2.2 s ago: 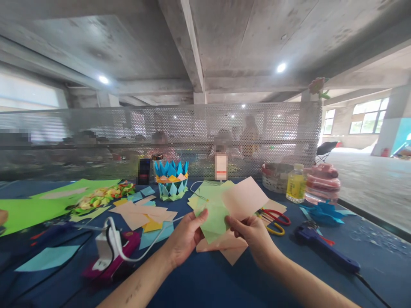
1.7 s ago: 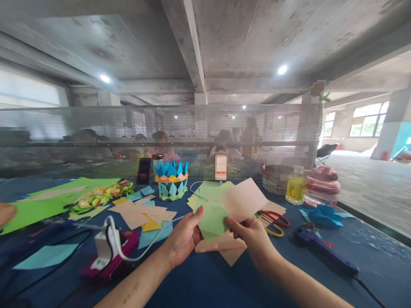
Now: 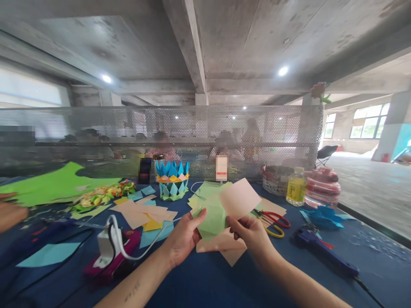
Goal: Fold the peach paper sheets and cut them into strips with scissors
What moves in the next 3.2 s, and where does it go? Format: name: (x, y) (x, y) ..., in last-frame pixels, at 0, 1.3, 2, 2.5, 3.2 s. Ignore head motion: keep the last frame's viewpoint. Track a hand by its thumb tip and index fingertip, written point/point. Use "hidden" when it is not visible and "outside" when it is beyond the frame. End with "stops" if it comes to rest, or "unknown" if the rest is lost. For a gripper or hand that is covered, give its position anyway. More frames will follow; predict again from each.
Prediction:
light green paper square: (211, 219) (208, 218) (197, 211) (190, 206) (190, 206)
peach paper sheet: (238, 199) (236, 200) (224, 191) (214, 184) (214, 183)
red and yellow scissors: (272, 222) (272, 222) (265, 218) (263, 218) (259, 209)
left hand: (209, 208)/(217, 204) (214, 216)/(217, 210) (204, 207)/(202, 197) (196, 200)/(194, 189) (196, 200)/(194, 190)
right hand: (227, 216)/(231, 230) (224, 218)/(229, 233) (267, 215)/(263, 212) (264, 219)/(267, 218) (262, 215)/(256, 205)

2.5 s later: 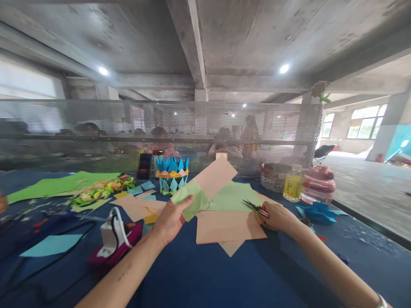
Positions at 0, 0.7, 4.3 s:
light green paper square: (191, 200) (191, 200) (198, 206)
peach paper sheet: (214, 179) (214, 178) (223, 182)
red and yellow scissors: (261, 212) (257, 204) (231, 227)
left hand: (196, 194)/(194, 184) (197, 194)/(195, 184) (202, 199)/(203, 189)
right hand: (261, 213)/(264, 213) (260, 209)/(254, 200) (217, 227)/(225, 228)

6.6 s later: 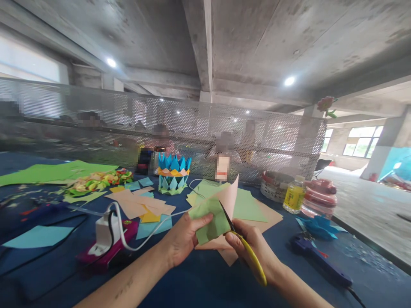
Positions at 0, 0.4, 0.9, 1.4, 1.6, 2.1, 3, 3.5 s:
peach paper sheet: (229, 198) (228, 199) (226, 199) (226, 200) (224, 200) (216, 199) (221, 207) (225, 199)
left hand: (215, 214)/(221, 208) (217, 214)/(223, 210) (217, 214)/(223, 211) (216, 214)/(221, 210) (218, 216)/(223, 210) (213, 209)/(216, 200) (216, 214)/(219, 211) (214, 211)/(218, 207)
right hand: (225, 232)/(228, 241) (225, 232)/(229, 240) (224, 233)/(233, 243) (223, 235)/(228, 240) (226, 232)/(226, 239) (225, 230)/(223, 239) (231, 228)/(228, 245) (224, 234)/(219, 224)

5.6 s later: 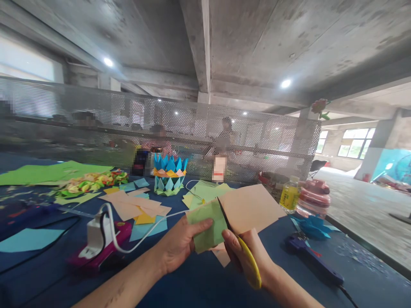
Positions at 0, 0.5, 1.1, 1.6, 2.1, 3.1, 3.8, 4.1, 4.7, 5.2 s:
light green paper square: (207, 226) (208, 226) (207, 225) (208, 227) (209, 230) (197, 215) (197, 215) (209, 230) (224, 257) (216, 240)
peach paper sheet: (248, 209) (239, 209) (240, 206) (238, 208) (238, 220) hidden hidden hidden hidden (230, 234)
red and yellow scissors: (236, 240) (236, 239) (236, 239) (236, 239) (236, 239) (235, 240) (236, 220) (232, 226) (232, 222) (234, 221)
left hand: (215, 219)/(217, 205) (215, 219)/(219, 211) (215, 219)/(220, 216) (216, 220)/(218, 208) (218, 223)/(221, 207) (204, 210)/(208, 206) (204, 209)/(206, 210) (215, 222)/(220, 216) (231, 250)/(248, 258) (222, 231)/(232, 222)
right hand: (223, 231)/(235, 266) (221, 229)/(235, 258) (219, 233)/(238, 256) (219, 235)/(228, 250) unknown

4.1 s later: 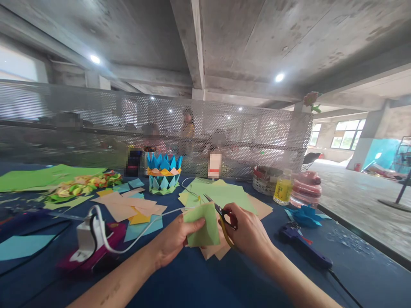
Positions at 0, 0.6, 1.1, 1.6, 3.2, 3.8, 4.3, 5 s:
light green paper square: (202, 225) (221, 249) (214, 234) (196, 219) (185, 214) (184, 210) (197, 226) (204, 221)
peach paper sheet: hidden hidden (224, 227) (203, 207) hidden hidden (210, 205) (221, 229)
red and yellow scissors: (224, 220) (224, 216) (225, 215) (246, 223) (266, 229) stops
peach paper offcut: (213, 247) (213, 247) (213, 247) (213, 247) (213, 247) (219, 237) (223, 246) (223, 246)
left hand: (208, 216)/(214, 211) (224, 243)/(240, 249) (214, 225)/(224, 216) (193, 211)/(199, 197) (195, 205)/(198, 194) (196, 206)/(198, 195) (204, 220)/(205, 216) (203, 223)/(207, 217)
right hand: (225, 220)/(224, 215) (229, 230)/(225, 217) (228, 221)/(227, 215) (243, 214)/(241, 212) unknown

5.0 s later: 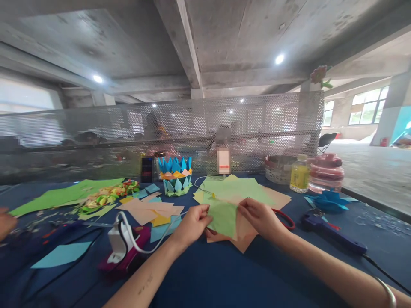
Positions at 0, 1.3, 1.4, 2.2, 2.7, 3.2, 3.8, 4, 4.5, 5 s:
light green paper square: (222, 216) (204, 225) (210, 228) (209, 236) stops
peach paper sheet: (240, 222) (235, 209) (234, 207) (228, 214) (227, 222) (224, 215) (228, 216) stops
left hand: (221, 219)/(224, 213) (219, 243)/(221, 233) (213, 234)/(214, 228) (203, 210)/(207, 212) (222, 219)/(217, 217) (218, 212)/(214, 208) (224, 214)/(220, 208) (223, 214)/(219, 205) (226, 216)/(224, 209) (228, 219)/(226, 209)
right hand: (238, 207)/(239, 214) (246, 197)/(247, 203) (246, 197)/(246, 203) (242, 204)/(243, 209) (242, 224)/(242, 228) (238, 213)/(239, 191) (236, 217)/(238, 218) (236, 217)/(240, 217) (237, 217)/(255, 223) (237, 217)/(258, 221)

